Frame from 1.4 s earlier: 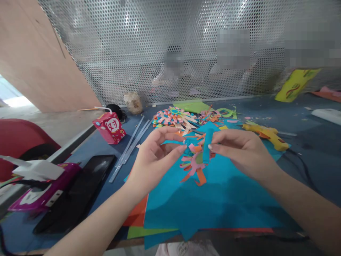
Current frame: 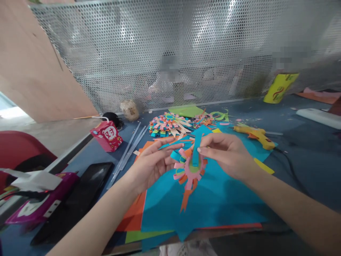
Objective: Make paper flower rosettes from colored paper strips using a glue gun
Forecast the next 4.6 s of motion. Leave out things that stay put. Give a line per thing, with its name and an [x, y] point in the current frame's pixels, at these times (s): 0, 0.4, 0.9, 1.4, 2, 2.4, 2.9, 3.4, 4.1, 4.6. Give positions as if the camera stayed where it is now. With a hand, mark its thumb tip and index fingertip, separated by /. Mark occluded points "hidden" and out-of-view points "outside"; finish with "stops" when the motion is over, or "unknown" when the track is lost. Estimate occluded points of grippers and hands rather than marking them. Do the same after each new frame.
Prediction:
pink and orange paper rosette with green center: [191, 168] [192, 174] [192, 178] [190, 159] [194, 148] [186, 153] [196, 161] [190, 165] [193, 160] [193, 160]
left hand: [173, 150]/[176, 140] [182, 162]/[183, 145] [186, 174]/[184, 151] [174, 162]/[173, 155] [180, 157]/[179, 147] [182, 157]/[183, 161] [177, 163]/[186, 160] [178, 157]/[181, 159] [174, 164]/[185, 156] [174, 162]/[183, 157]
right hand: [198, 149]/[202, 154] [196, 154]/[201, 157] [192, 157]/[196, 159] [206, 142]/[209, 141] [202, 135]/[205, 138] [203, 143]/[204, 144] [221, 136]/[225, 135] [221, 166]/[216, 164] [211, 154]/[213, 159] [209, 154]/[211, 158]

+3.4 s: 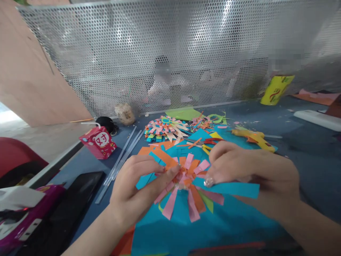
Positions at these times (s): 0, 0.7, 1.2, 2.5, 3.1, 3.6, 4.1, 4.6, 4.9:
pink and orange paper rosette with green center: [184, 182] [188, 174] [188, 173] [185, 165] [199, 145] [197, 140] [190, 153] [186, 161] [186, 158]
left hand: [171, 171]/[175, 174] [168, 177]/[180, 167] [168, 175]/[177, 169] [180, 170]/[181, 171] [179, 180]/[181, 164] [167, 160]/[171, 156] [167, 158]/[165, 162] [193, 180]/[198, 172] [189, 173]/[194, 166]
right hand: [219, 185]/[214, 185] [207, 169]/[210, 175] [206, 168]/[208, 173] [193, 158]/[192, 152] [203, 136]/[205, 134] [205, 132]/[205, 128] [194, 143]/[198, 141] [186, 153]/[193, 150] [184, 155]/[192, 149]

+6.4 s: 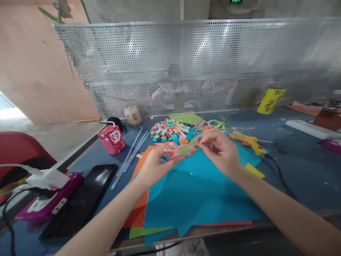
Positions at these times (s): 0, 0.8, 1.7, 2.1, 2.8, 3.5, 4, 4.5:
pink and orange paper rosette with green center: [184, 151] [178, 151] [179, 154] [182, 155] [183, 156] [183, 155] [192, 168] [192, 170]
left hand: [182, 157]/[180, 155] [168, 151]/[174, 147] [172, 154]/[176, 150] [175, 156]/[179, 152] [176, 157]/[178, 153] [176, 158]/[178, 153] [185, 173]/[183, 181] [188, 174]/[182, 183]
right hand: [202, 145]/[203, 144] [192, 163]/[189, 160] [201, 162]/[190, 159] [200, 160]/[193, 159] [199, 167]/[194, 164] [200, 165]/[195, 163] [201, 149]/[195, 143] [199, 151]/[195, 151]

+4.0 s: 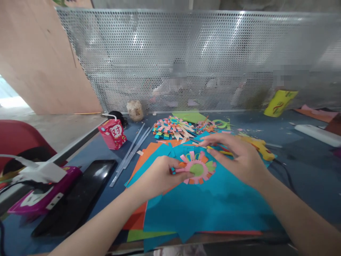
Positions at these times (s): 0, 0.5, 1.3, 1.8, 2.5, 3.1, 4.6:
pink and orange paper rosette with green center: [197, 169] [197, 172] [192, 157] [195, 160] [189, 161] [194, 165] [189, 149]
left hand: [190, 174]/[186, 182] [193, 176]/[185, 185] [180, 160]/[188, 153] [184, 164]/[189, 156] [186, 166]/[185, 169] [190, 168]/[182, 180] [191, 159]/[188, 163]
right hand: [210, 150]/[202, 143] [206, 152]/[202, 152] [208, 164]/[207, 165] [213, 168]/[207, 169] [213, 165]/[206, 155] [206, 152]/[204, 149] [197, 156]/[198, 155]

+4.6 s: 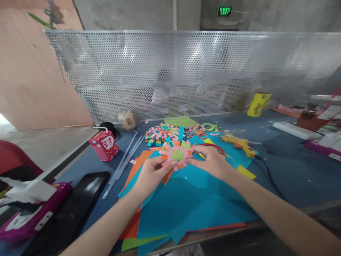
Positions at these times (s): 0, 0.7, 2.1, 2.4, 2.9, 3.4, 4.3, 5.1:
pink and orange paper rosette with green center: [177, 154] [194, 131] [182, 146] [175, 164] [178, 163] stops
left hand: [179, 163]/[178, 167] [182, 178]/[184, 164] [183, 172]/[189, 169] [194, 177]/[200, 179] [184, 162]/[185, 156] [183, 164]/[185, 156] [182, 163]/[184, 158] [183, 163]/[184, 160]
right hand: [185, 160]/[187, 159] [199, 138]/[199, 138] [189, 148]/[189, 149] [185, 157]/[178, 150] [187, 161]/[181, 157] [188, 163]/[187, 159] stops

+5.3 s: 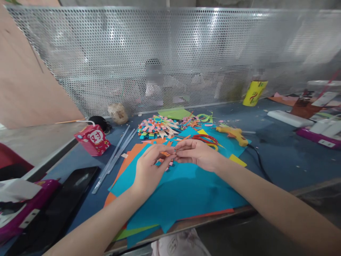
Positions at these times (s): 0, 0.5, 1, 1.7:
left hand: [173, 156]/[173, 152] [173, 154]/[164, 144] [175, 155]/[168, 144] [173, 152]/[164, 143]

